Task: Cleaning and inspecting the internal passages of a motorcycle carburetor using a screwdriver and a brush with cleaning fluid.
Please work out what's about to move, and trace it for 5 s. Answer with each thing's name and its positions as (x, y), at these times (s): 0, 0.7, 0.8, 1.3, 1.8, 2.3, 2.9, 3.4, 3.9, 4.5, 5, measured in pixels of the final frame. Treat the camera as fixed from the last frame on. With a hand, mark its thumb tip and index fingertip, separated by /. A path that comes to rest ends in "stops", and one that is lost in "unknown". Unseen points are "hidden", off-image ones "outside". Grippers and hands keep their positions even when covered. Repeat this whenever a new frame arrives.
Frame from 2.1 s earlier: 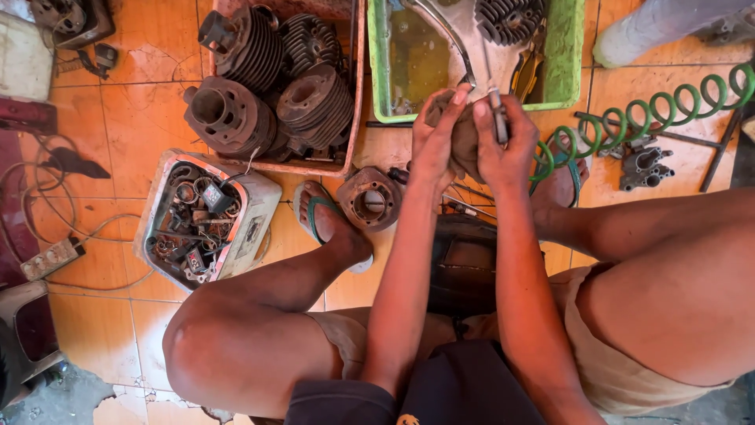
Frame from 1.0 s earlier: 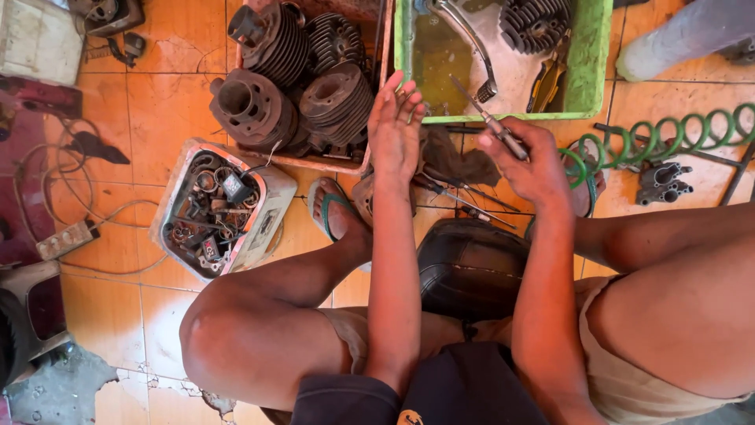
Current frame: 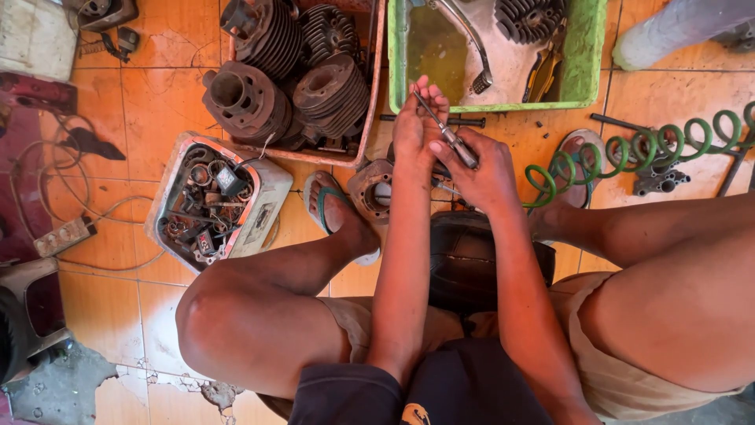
metal air blow gun with green coiled hose: (453, 139) (459, 141) (459, 141) (452, 143) (453, 144) (452, 144) (477, 139) (460, 148) stops
small brass carburetor jet: (416, 93) (405, 108) (405, 107) (408, 111) (405, 114) (409, 114) (417, 111) (410, 118) hidden hidden hidden
left hand: (413, 86)/(423, 77) (404, 91)/(415, 73) (404, 91)/(415, 72) (406, 94)/(414, 76) (401, 98)/(407, 83) (409, 95)/(420, 81) (418, 98)/(393, 64) (400, 85)/(410, 102) (379, 98)/(393, 118) (386, 100)/(389, 121) (388, 100)/(391, 121)
right hand: (433, 145)/(452, 159) (447, 151)/(464, 169) (446, 152)/(465, 169) (442, 156)/(458, 168) (440, 156)/(454, 165) (438, 157)/(454, 167) (466, 149)/(478, 168) (452, 156)/(468, 171) (444, 156)/(457, 171) (440, 158)/(460, 181) (443, 156)/(463, 180)

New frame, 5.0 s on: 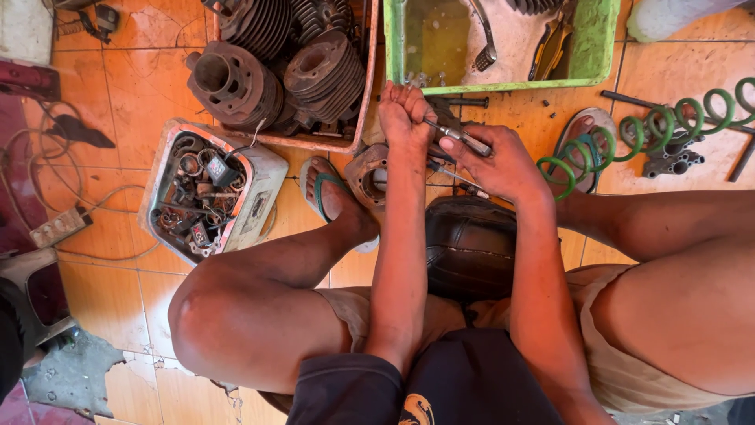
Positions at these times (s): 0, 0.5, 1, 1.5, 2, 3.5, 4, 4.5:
metal air blow gun with green coiled hose: (459, 137) (458, 139) (458, 141) (462, 136) (463, 138) (455, 137) (462, 122) (459, 129)
left hand: (386, 82)/(390, 104) (387, 83)/(390, 105) (390, 80)/(392, 103) (392, 82)/(394, 104) (394, 79)/(397, 102) (389, 80)/(395, 96) (411, 70)/(420, 65) (404, 77)/(411, 65)
right hand: (444, 142)/(465, 168) (446, 145)/(468, 170) (446, 143)/(465, 166) (450, 141)/(471, 167) (449, 142)/(467, 164) (441, 144)/(463, 161) (452, 129)/(459, 142) (453, 136)/(463, 149)

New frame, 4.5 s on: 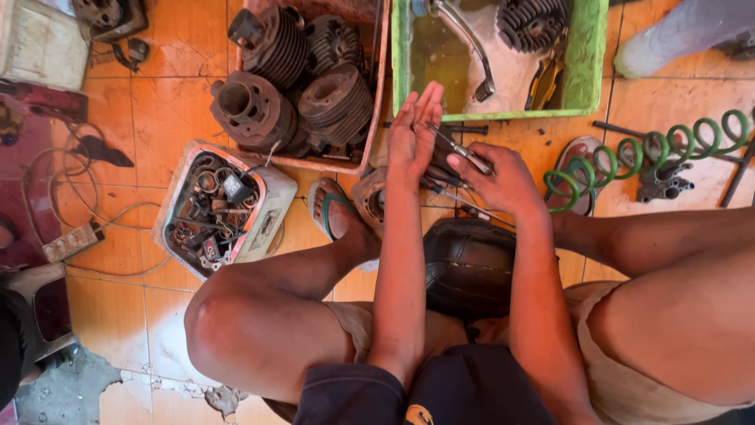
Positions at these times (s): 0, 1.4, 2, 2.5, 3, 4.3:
small brass carburetor jet: (419, 124) (419, 104) (414, 106) (417, 108) (420, 109) (427, 109)
left hand: (410, 104)/(416, 93) (410, 95)/(415, 86) (394, 85)/(407, 95) (399, 83)/(413, 100) (401, 83)/(416, 101) (405, 84)/(419, 100)

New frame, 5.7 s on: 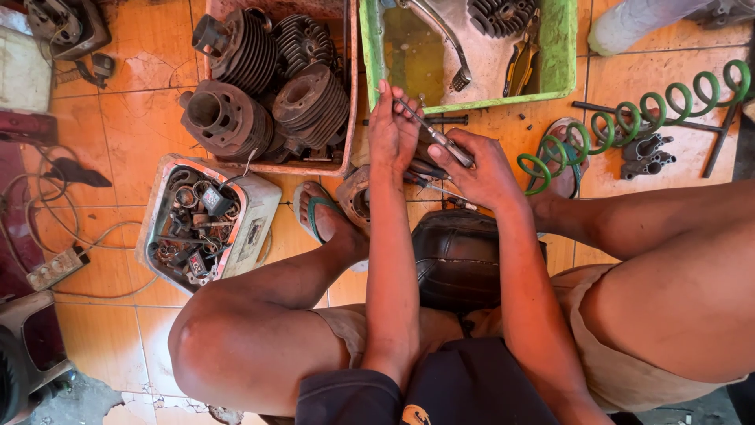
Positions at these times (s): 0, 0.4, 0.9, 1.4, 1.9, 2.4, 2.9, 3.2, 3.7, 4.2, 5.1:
metal air blow gun with green coiled hose: (442, 141) (444, 136) (445, 135) (445, 137) (443, 140) (446, 138) (446, 138) (451, 133) outside (407, 29) (404, 34)
small brass carburetor jet: (400, 103) (408, 97) (411, 101) (406, 102) (407, 109) (412, 102) (417, 104) (416, 92) outside outside outside
left hand: (379, 84)/(399, 90) (401, 91)/(405, 80) (400, 95)/(403, 83) (396, 97)/(400, 88) (397, 99)/(400, 89) (400, 100)/(400, 91) (402, 103)/(401, 92) (398, 92)/(398, 80) outside outside outside
right hand: (435, 147)/(444, 160) (434, 144)/(446, 153) (435, 139)/(447, 154) (435, 141)/(447, 157) (434, 143)/(448, 159) (435, 140)/(448, 155) (436, 143)/(450, 154) (436, 141)/(449, 149) outside (399, 54)/(405, 39) (387, 64)/(387, 49)

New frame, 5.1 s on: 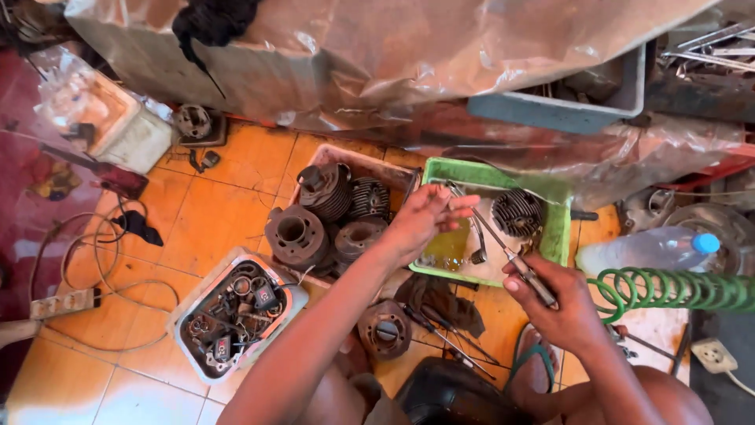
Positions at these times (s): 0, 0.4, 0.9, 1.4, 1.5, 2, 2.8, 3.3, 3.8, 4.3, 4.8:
metal air blow gun with green coiled hose: (525, 272) (527, 284) (541, 283) (544, 283) (544, 287) (537, 287) (537, 287) (535, 289) (535, 290) (535, 291) (545, 292)
small brass carburetor jet: (454, 192) (458, 200) (474, 190) (462, 187) (455, 188) (445, 187) (442, 189) (441, 189) (442, 190) (441, 191) (446, 186)
left hand: (443, 191)/(448, 198) (470, 195)/(471, 196) (472, 189)/(489, 185) (466, 192)/(468, 180) (462, 191)/(464, 180) (456, 190)/(455, 187) (455, 194)/(451, 193) (451, 193)/(454, 192) (451, 197)/(458, 190) (451, 198)/(456, 191) (454, 197)/(465, 182)
right hand: (509, 284)/(509, 274) (513, 301)/(514, 290) (526, 302)/(523, 292) (532, 308)/(530, 291) (531, 311)/(530, 294) (525, 315)/(524, 297) (523, 318)/(528, 304) (522, 318)/(526, 305) (520, 323)/(528, 307) (523, 322)/(528, 304) (535, 315)/(534, 306)

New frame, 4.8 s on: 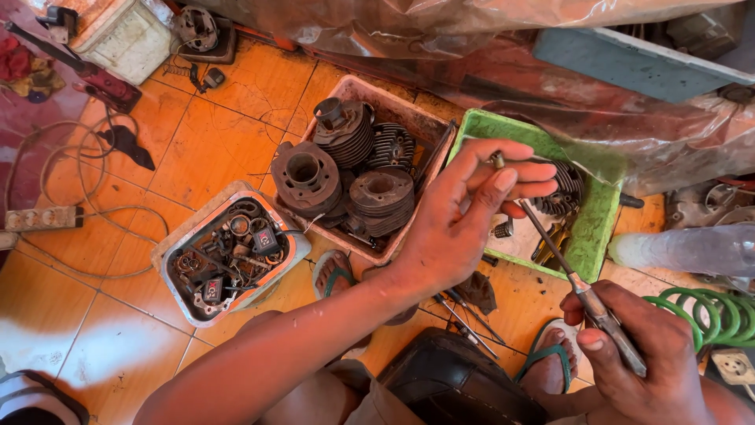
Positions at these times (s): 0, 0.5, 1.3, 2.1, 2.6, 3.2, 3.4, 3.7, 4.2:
metal air blow gun with green coiled hose: (590, 301) (592, 304) (586, 309) (584, 307) (581, 305) (586, 307) (583, 305) (598, 300) (613, 315)
small brass carburetor jet: (498, 159) (521, 182) (521, 185) (521, 187) (515, 185) (512, 183) (516, 183) (512, 173) (527, 200)
left hand: (509, 179)/(525, 156) (528, 198)/(547, 176) (526, 201)/(548, 181) (527, 203)/(548, 183) (522, 203)/(545, 180) (519, 202)/(542, 182) (524, 203)/(544, 183) (521, 198)/(537, 168) (488, 222)/(545, 189)
right hand: (575, 330)/(570, 313) (571, 336)/(573, 315) (565, 343)/(573, 322) (564, 342)/(571, 324) (558, 339)/(565, 318) (564, 341)/(574, 316) (561, 339)/(566, 318) (581, 333)/(576, 312) (602, 355)/(590, 315)

